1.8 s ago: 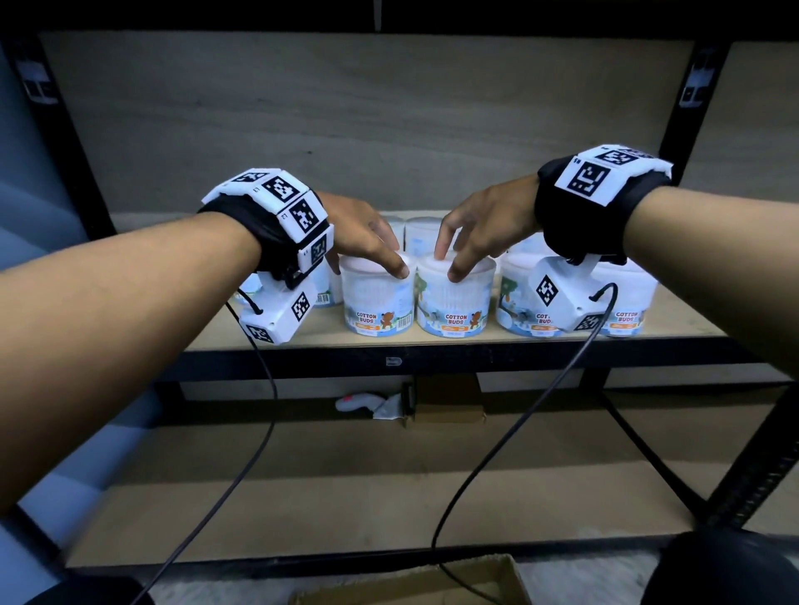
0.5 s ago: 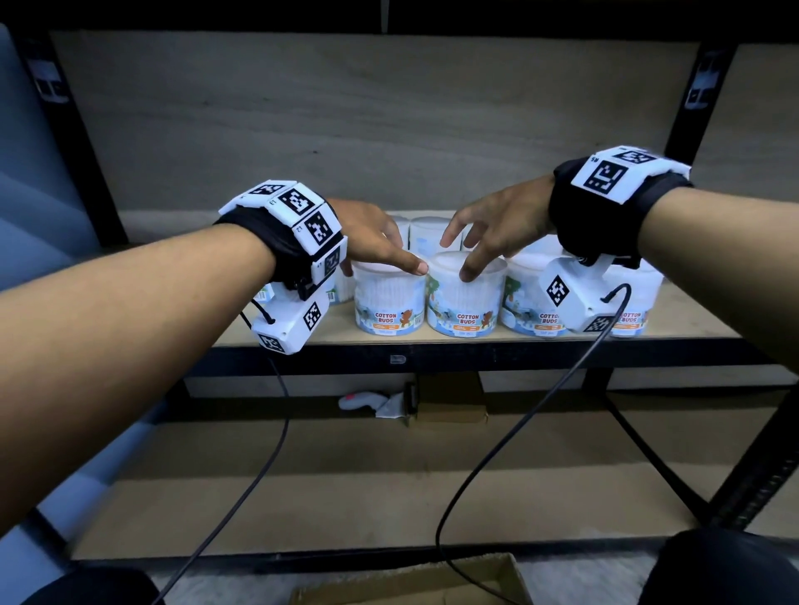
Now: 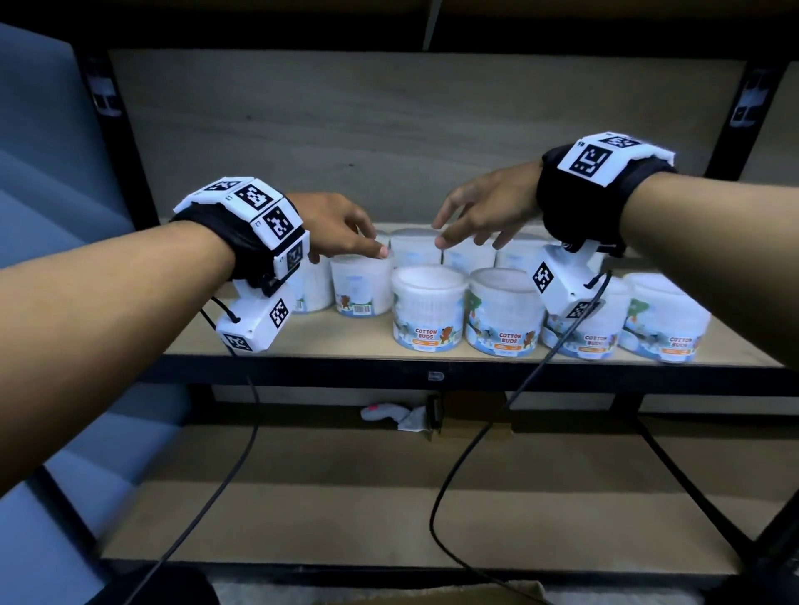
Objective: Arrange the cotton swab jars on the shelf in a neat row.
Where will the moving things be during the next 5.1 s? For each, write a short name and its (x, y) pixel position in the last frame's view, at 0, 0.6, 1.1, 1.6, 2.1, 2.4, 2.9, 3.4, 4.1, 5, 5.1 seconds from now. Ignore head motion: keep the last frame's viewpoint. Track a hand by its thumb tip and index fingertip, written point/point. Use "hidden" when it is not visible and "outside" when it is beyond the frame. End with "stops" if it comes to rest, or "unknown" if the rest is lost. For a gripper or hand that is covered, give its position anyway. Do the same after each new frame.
cotton buds jar: (310, 284) (310, 284) (304, 281) (298, 286) (285, 300) (281, 305) (279, 304) stops
cotton buds jar: (362, 282) (362, 282) (364, 283) (362, 288) (355, 302) (355, 306) stops
left hand: (386, 252)/(371, 243) (316, 269)/(328, 238) (316, 263)/(330, 244) (309, 269)/(327, 254) (295, 285)/(317, 266) (292, 291)/(315, 266) (283, 286)/(310, 266) (308, 282)/(295, 272) (282, 289)/(305, 270) (299, 283)/(302, 266) (301, 274)/(304, 257)
right hand: (432, 245)/(435, 232) (338, 247)/(359, 224) (349, 269)/(349, 256) (351, 272)/(348, 260) (343, 282)/(336, 268) (341, 287)/(335, 269) (325, 287)/(332, 271) (356, 293)/(326, 279) (341, 291)/(326, 272) (337, 289)/(329, 268) (335, 280)/(331, 259)

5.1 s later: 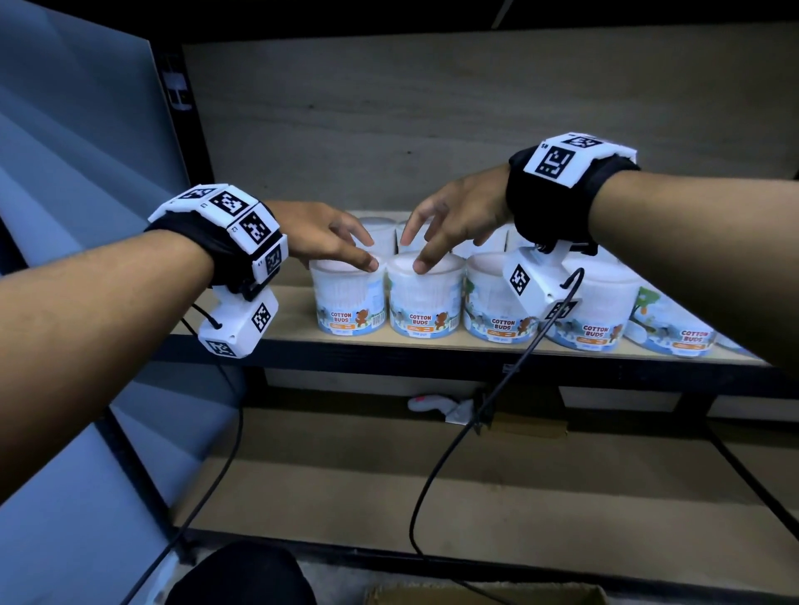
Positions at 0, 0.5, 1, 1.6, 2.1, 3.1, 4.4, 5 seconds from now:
cotton buds jar: (424, 296) (430, 313) stops
cotton buds jar: hidden hidden (663, 243) (654, 251) (653, 253) (654, 255) (652, 257) (669, 261)
left hand: (378, 261)/(376, 244) (465, 223)/(468, 213) (625, 206)/(626, 199) (617, 231)/(620, 220) (610, 244)/(615, 223) (642, 236)/(593, 224) (630, 239)/(593, 222) (644, 245)/(609, 231)
right hand: (415, 268)/(406, 247) (532, 226)/(519, 214) (656, 229)/(645, 216) (646, 230)/(643, 213) (646, 238)/(641, 229) (667, 244)/(636, 229) (679, 244)/(639, 219) (699, 249)/(655, 229)

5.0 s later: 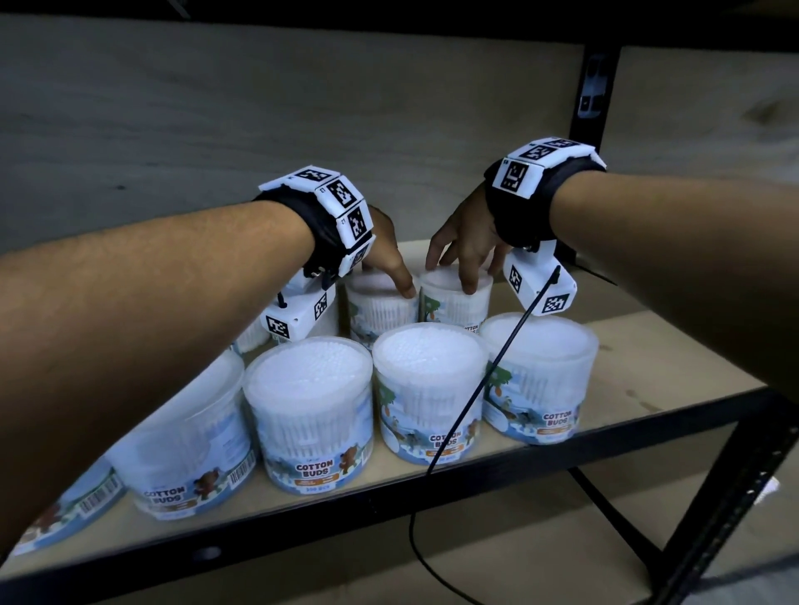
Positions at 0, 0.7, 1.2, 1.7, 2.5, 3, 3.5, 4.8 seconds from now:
cotton buds jar: (245, 327) (245, 327) (245, 327) (245, 327) (245, 327) (233, 313) stops
cotton buds jar: (381, 306) (402, 314) (407, 315) (379, 316) stops
cotton buds jar: (454, 299) (477, 305) (483, 305) stops
left hand: (416, 292)/(387, 274) (431, 308)/(406, 294) (433, 314)/(411, 304) (381, 304)/(375, 285) (243, 271)/(260, 232) (234, 300)/(263, 255) (230, 300)/(256, 259) (246, 286)/(249, 261)
right hand: (471, 289)/(434, 265) (496, 307)/(455, 282) (499, 307)/(461, 284) (464, 293)/(444, 277) (269, 272)/(291, 235) (265, 288)/(294, 257) (272, 294)/(287, 267) (275, 297)/(278, 276)

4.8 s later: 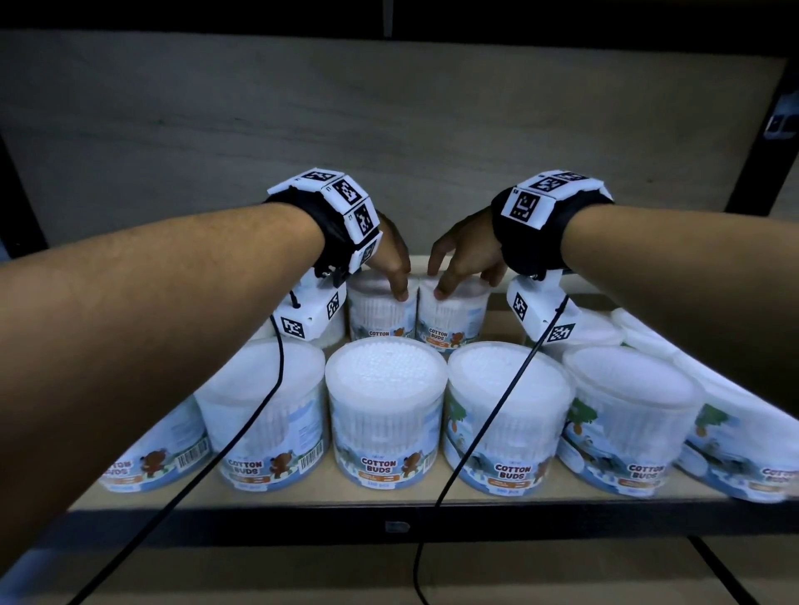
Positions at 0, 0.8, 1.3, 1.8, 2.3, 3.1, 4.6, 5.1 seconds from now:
cotton buds jar: (239, 318) (239, 318) (239, 318) (239, 318) (239, 318) (239, 318) (229, 311) (223, 311)
cotton buds jar: (325, 326) (325, 326) (325, 326) (325, 326) (325, 326) (325, 326) (309, 308) (306, 308)
cotton buds jar: (382, 307) (388, 319) (394, 323) (393, 324) (383, 325) stops
cotton buds jar: (452, 311) (467, 322) (479, 327) stops
left hand: (411, 284)/(407, 260) (423, 311)/(423, 283) (428, 320)/(430, 295) (423, 321)/(426, 298) (376, 300)/(378, 270) (272, 278)/(287, 246) (244, 296)/(248, 265) (237, 306)/(221, 278)
right hand: (437, 298)/(431, 277) (467, 325)/(437, 297) (471, 340)/(450, 315) (477, 329)/(454, 312) (429, 302)/(421, 282) (289, 281)/(305, 248) (319, 297)/(276, 289) (308, 300)/(275, 289)

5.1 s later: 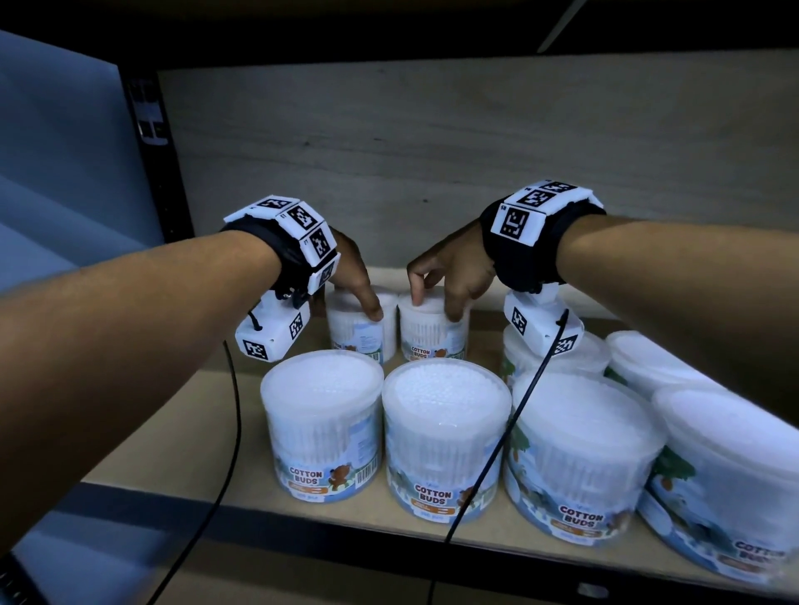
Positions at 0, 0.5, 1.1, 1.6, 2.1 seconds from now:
cotton buds jar: (362, 324) (365, 326) (364, 326) (363, 335) (364, 342)
cotton buds jar: (433, 326) (438, 325) (438, 327) (445, 333) (453, 344)
left hand: (379, 321)/(357, 292) (402, 312)/(357, 297) (391, 322)/(378, 290) (394, 329)/(384, 302) (399, 337)/(385, 313)
right hand: (448, 319)/(417, 306) (427, 323)/(408, 294) (425, 322)/(409, 294) (439, 339)/(411, 305) (449, 343)/(415, 320)

